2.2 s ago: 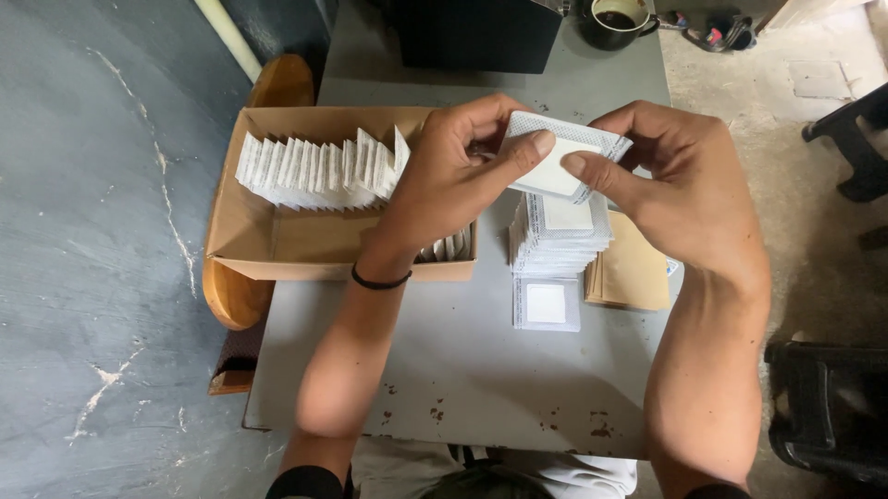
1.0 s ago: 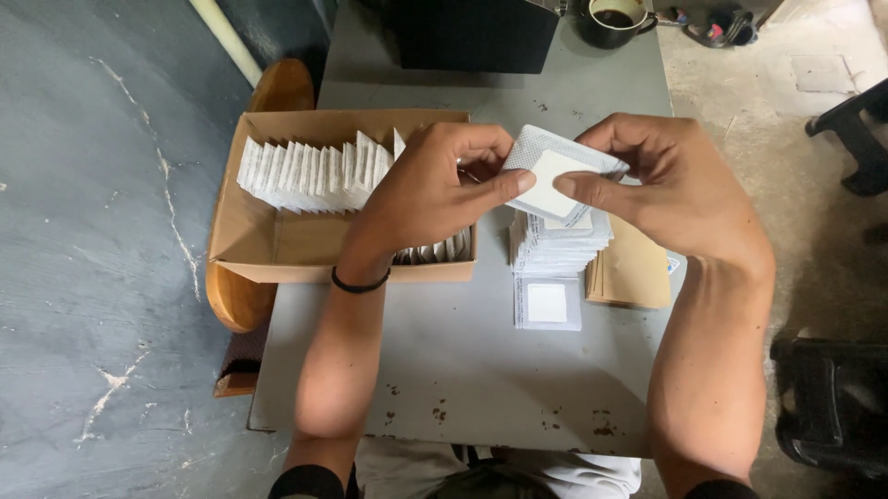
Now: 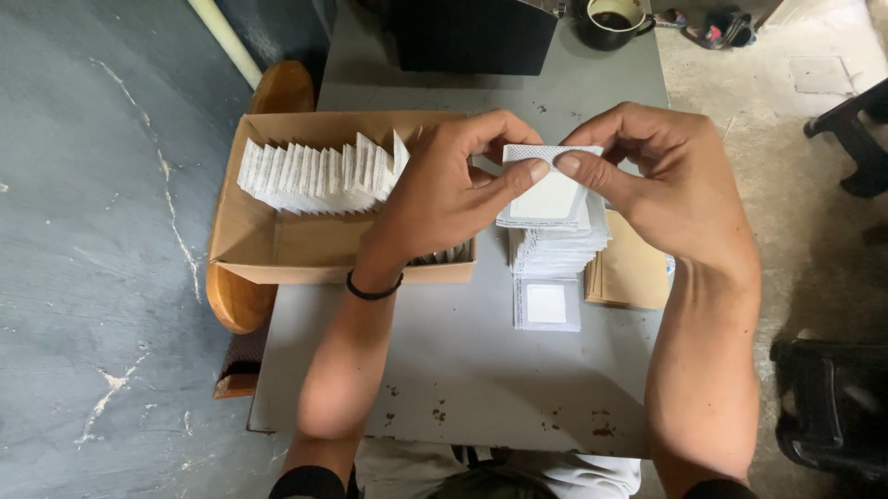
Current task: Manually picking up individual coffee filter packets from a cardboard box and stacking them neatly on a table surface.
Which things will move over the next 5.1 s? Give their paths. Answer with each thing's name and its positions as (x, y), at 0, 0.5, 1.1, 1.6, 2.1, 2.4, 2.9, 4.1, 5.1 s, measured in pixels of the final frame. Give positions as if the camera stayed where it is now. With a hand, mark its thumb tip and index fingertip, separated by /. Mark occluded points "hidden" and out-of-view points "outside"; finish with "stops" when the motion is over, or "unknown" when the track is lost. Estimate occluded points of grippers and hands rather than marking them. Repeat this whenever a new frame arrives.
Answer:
white coffee filter packet: (545, 187) (539, 189) (546, 191) (566, 154) (572, 152) (572, 150) (577, 184) (546, 307) (548, 304)
left hand: (544, 164)/(538, 162) (541, 155)/(539, 166) (543, 143)/(538, 169) (544, 176)/(534, 178) (539, 143)/(530, 153) (536, 137)/(528, 151) (548, 183)/(529, 196) (516, 301)/(515, 294) (524, 331)/(512, 290)
right hand: (559, 161)/(565, 152) (575, 161)/(584, 158) (543, 185)/(554, 178) (582, 158)/(595, 154) (582, 169)/(619, 178) (585, 170)/(594, 161) (595, 189)/(619, 202) (575, 312)/(581, 303) (575, 336)/(574, 300)

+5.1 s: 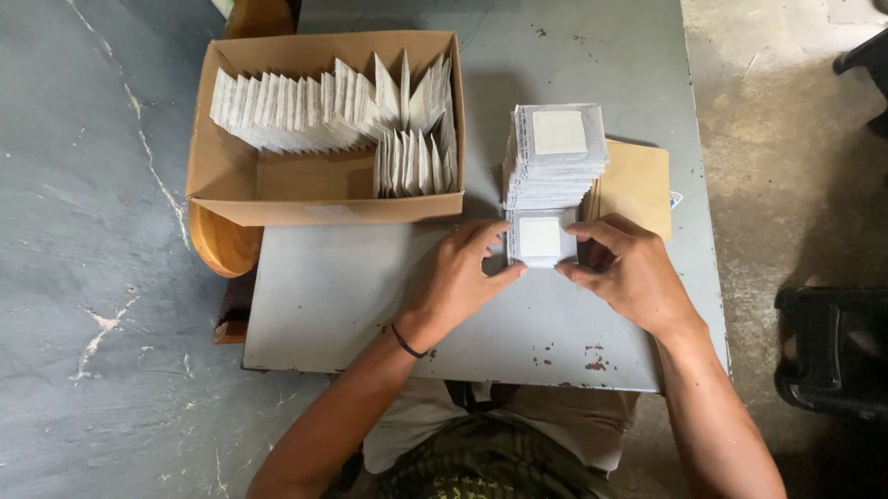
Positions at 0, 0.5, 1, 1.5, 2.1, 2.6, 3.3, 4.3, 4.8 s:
white coffee filter packet: hidden hidden hidden hidden hidden hidden (487, 49) (545, 66) (544, 74)
left hand: (516, 267)/(504, 225) (524, 266)/(516, 230) (524, 268)/(514, 232) (389, 156)/(379, 133) (373, 158)/(364, 164) (365, 167)/(355, 186) (437, 41)/(436, 61) (551, 28)/(539, 49) (534, 20)/(536, 53)
right hand: (568, 269)/(569, 232) (566, 271)/(569, 233) (545, 262)/(553, 235) (491, 206)/(496, 211) (470, 104)/(472, 121) (518, 68)/(523, 87) (511, 66)/(541, 115) (562, 45)/(577, 37) (572, 37)/(579, 42)

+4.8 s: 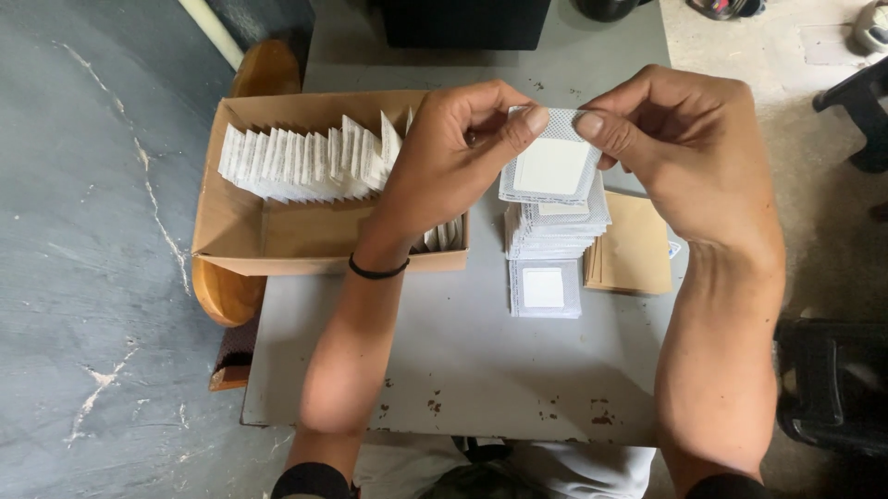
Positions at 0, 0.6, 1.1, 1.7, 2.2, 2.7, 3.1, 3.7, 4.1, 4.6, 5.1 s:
white coffee filter packet: (551, 157) (549, 156) (562, 135) (562, 142) (556, 132) (539, 141) (521, 124) (521, 129) (520, 123) (525, 127) (517, 122)
left hand: (543, 115)/(543, 139) (557, 122)/(541, 141) (564, 160)/(555, 133) (537, 121)/(544, 108) (542, 129)/(525, 143) (526, 138)/(523, 146) (504, 119)/(504, 123) (510, 120)/(497, 136) (506, 117)/(499, 128) (512, 120)/(498, 135) (505, 111)/(489, 131)
right hand: (577, 121)/(584, 126) (562, 119)/(571, 122) (569, 134)/(581, 87) (551, 148)/(550, 120) (551, 143)/(577, 110) (594, 96)/(600, 107) (603, 91)/(630, 101) (579, 132)/(603, 164) (574, 140)/(587, 131) (534, 170)/(586, 207) (491, 225)/(518, 228)

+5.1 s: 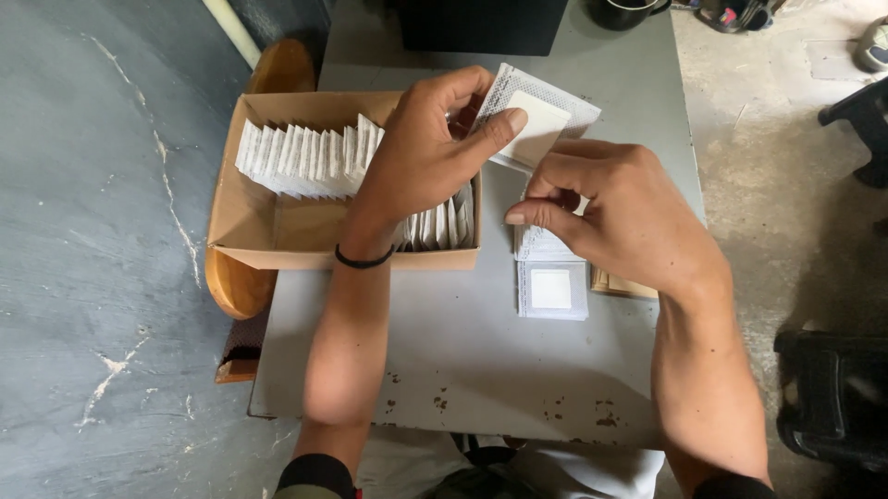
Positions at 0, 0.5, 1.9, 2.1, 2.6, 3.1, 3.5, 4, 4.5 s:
white coffee filter packet: (536, 122) (532, 120) (556, 128) (565, 127) (552, 159) (557, 154) (564, 157) (558, 164) (567, 163)
left hand: (524, 111)/(507, 130) (519, 109)/(483, 131) (538, 135)/(524, 142) (531, 110)/(523, 132) (529, 139)/(534, 128) (550, 144)/(541, 107) (541, 146)/(535, 142) (542, 125)/(539, 141) (541, 127)/(533, 145)
right hand: (506, 221)/(532, 226) (490, 225)/(510, 230) (554, 163)/(563, 137) (552, 157)/(569, 143) (587, 177)/(562, 141) (574, 152)/(603, 156) (585, 152)/(592, 143) (578, 160)/(592, 162) (599, 149)/(604, 151)

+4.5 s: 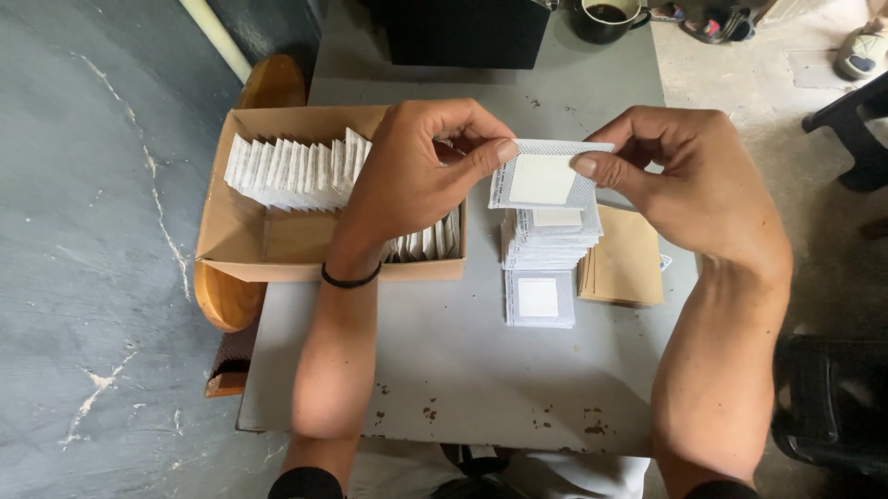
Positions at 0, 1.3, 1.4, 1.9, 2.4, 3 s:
white coffee filter packet: (544, 176) (561, 159) (563, 158) (570, 153) (571, 172) (545, 298)
left hand: (516, 143)/(510, 159) (532, 157)/(493, 166) (534, 159)/(499, 164) (536, 147)/(523, 155) (535, 165)/(503, 146) (509, 294)/(497, 283)
right hand: (575, 163)/(581, 164) (579, 171)/(599, 177) (580, 172)/(596, 175) (590, 158)/(609, 153) (595, 166)/(649, 169) (572, 300)/(583, 297)

